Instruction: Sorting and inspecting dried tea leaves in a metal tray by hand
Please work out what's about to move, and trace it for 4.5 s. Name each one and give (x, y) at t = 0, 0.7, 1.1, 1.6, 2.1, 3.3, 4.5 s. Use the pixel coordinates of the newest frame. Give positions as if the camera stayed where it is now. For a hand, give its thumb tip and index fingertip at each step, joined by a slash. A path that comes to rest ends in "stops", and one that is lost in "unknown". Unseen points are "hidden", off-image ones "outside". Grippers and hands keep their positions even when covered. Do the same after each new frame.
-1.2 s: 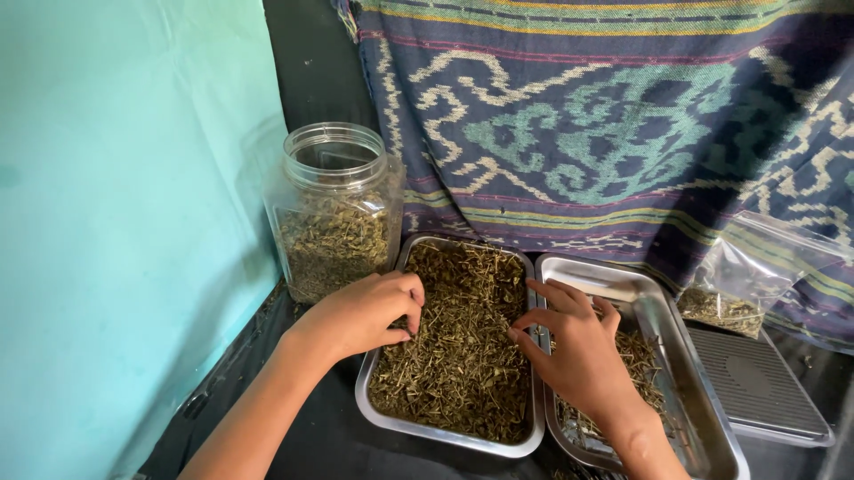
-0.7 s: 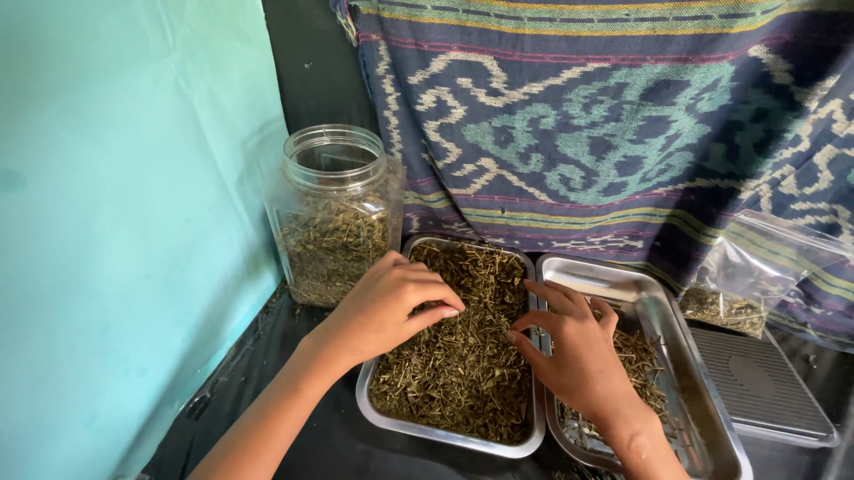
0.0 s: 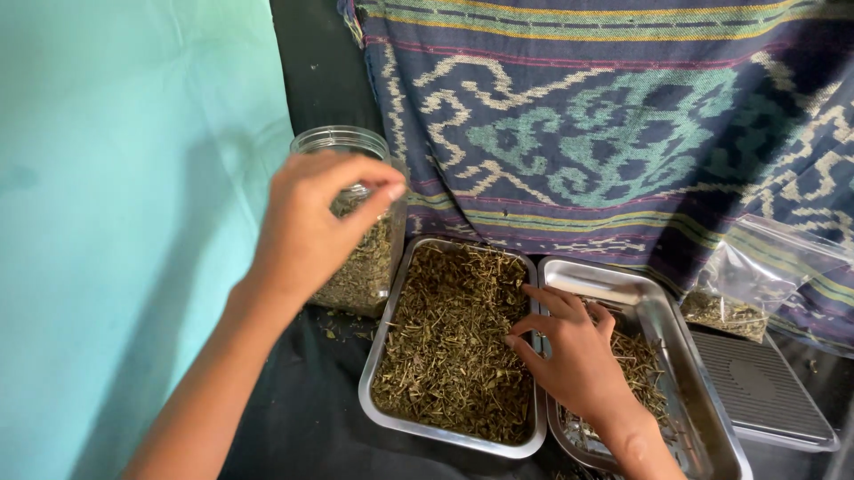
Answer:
small dried tea leaf piece: (403, 185) (342, 130) hidden hidden hidden hidden hidden
thin dried tea stem: hidden hidden hidden hidden hidden (486, 329) (552, 325)
left hand: (403, 188)/(406, 186) (332, 130)/(342, 140) (445, 251)/(446, 241) (440, 326)/(432, 313) (470, 334)/(468, 330) (479, 333)/(478, 325) (459, 342)/(456, 333)
right hand: (509, 343)/(509, 341) (507, 344)/(509, 344) (506, 344)/(508, 341) (505, 345)/(506, 343) (490, 345)/(486, 323) (499, 345)/(495, 324) (555, 328)/(555, 330)

